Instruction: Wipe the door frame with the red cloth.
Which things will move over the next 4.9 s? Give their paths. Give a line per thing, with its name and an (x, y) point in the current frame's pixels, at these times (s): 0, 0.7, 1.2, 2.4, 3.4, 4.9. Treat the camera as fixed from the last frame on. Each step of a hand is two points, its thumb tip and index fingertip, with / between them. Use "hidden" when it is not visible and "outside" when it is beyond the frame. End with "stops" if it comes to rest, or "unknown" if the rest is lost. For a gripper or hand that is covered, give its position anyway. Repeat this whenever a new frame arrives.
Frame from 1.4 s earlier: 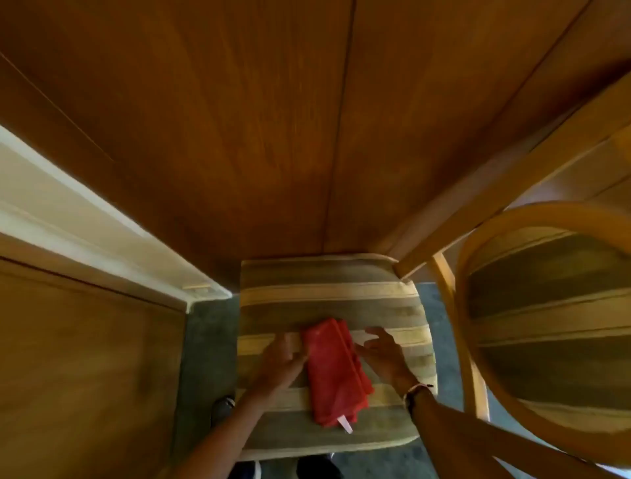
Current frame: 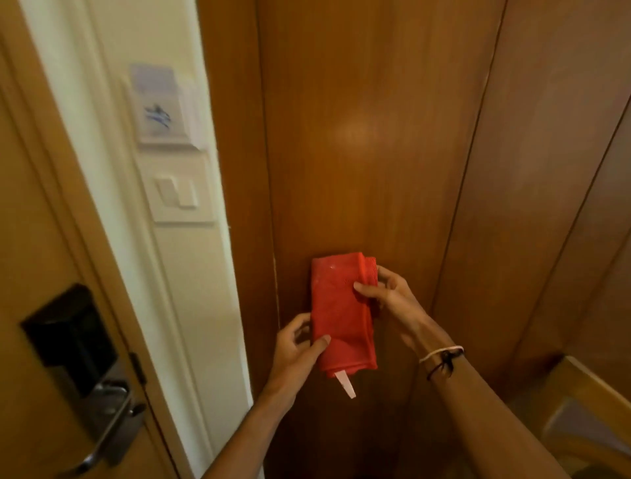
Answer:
folded red cloth: (343, 313) (162, 182) (162, 172) (166, 172) (162, 185) (156, 172)
left hand: (332, 335)/(325, 317) (196, 229)/(149, 168) (193, 172)/(168, 137) (198, 166)/(170, 131) (188, 181)/(166, 147) (179, 172)/(158, 137)
right hand: (351, 288)/(350, 271) (200, 150)/(198, 144) (239, 126)/(251, 100) (262, 125)/(286, 73) (259, 126)/(284, 74) (257, 126)/(283, 73)

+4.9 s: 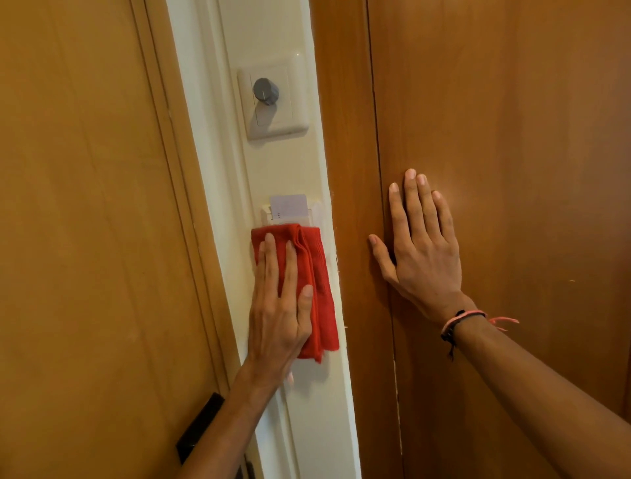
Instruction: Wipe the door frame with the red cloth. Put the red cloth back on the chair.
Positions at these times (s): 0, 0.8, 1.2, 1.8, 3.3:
folded red cloth: (295, 290) (299, 290) (313, 292) (314, 298) outside
left hand: (306, 282)/(286, 250) (309, 278)/(286, 248) (330, 285)/(318, 251) (300, 275)/(290, 257) outside
right hand: (374, 230)/(401, 181) (374, 231)/(401, 182) (374, 230)/(402, 182) (328, 249)/(336, 245) outside

